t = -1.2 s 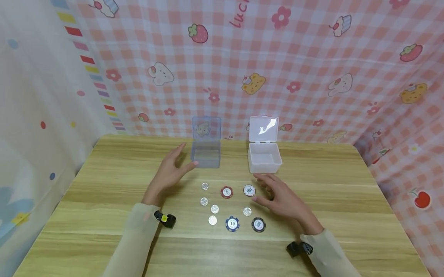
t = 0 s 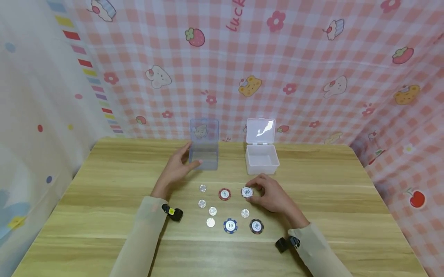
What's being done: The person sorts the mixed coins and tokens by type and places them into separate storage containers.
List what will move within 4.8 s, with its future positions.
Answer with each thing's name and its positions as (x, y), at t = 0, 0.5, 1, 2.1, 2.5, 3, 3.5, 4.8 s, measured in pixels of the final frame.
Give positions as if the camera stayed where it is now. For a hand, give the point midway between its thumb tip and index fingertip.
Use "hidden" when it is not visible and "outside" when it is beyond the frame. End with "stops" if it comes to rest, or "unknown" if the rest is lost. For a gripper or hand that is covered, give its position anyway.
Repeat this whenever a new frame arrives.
white poker chip: (247, 192) (247, 192) (247, 194) (245, 186) (239, 179) (232, 169) (228, 157) (212, 147)
right hand: (244, 190) (245, 191) (245, 192) (243, 186) (237, 179) (232, 168) (227, 158) (212, 147)

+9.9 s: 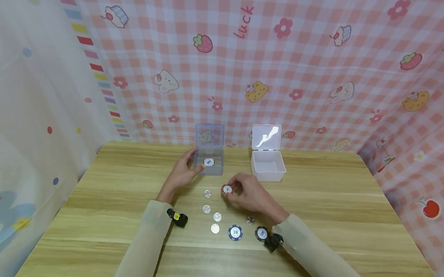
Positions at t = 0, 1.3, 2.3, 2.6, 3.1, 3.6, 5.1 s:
red poker chip: (228, 189) (223, 160) (216, 161) stops
right hand: (226, 189) (223, 161) (217, 155) (218, 154) (220, 156) (221, 161) (231, 201)

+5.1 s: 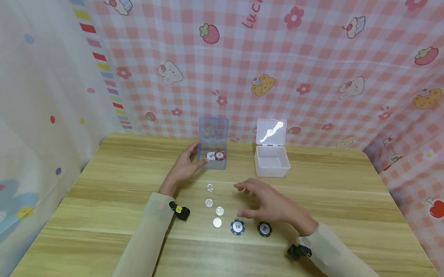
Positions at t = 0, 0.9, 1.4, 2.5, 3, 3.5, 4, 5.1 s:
blue poker chip: (238, 227) (238, 227) (237, 227) (237, 226) (237, 215) (237, 199) (235, 182) (227, 156)
right hand: (235, 197) (234, 225) (234, 224) (235, 223) (236, 213) (236, 199) (235, 182) (227, 158)

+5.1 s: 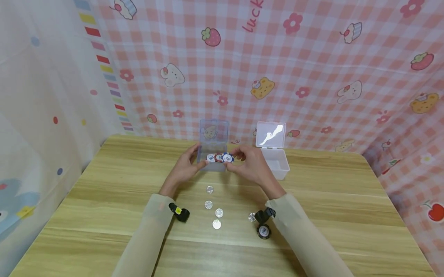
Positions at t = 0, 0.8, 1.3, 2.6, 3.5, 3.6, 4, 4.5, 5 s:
blue poker chip: (228, 158) (223, 152) (218, 163) stops
right hand: (227, 159) (222, 153) (221, 153) (229, 164) (247, 180) (249, 181) (258, 185) (269, 194) (275, 203)

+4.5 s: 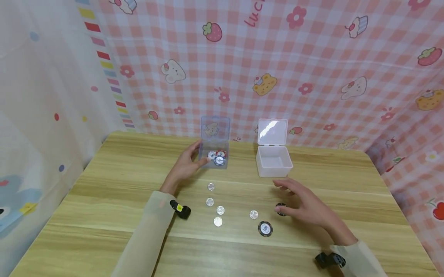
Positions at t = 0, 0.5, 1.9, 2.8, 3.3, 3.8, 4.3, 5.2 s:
black poker chip with dark center: (281, 209) (281, 209) (280, 209) (281, 208) (279, 197) (271, 189) (258, 181) (240, 164)
right hand: (271, 192) (276, 201) (276, 207) (278, 206) (275, 197) (267, 189) (256, 181) (238, 165)

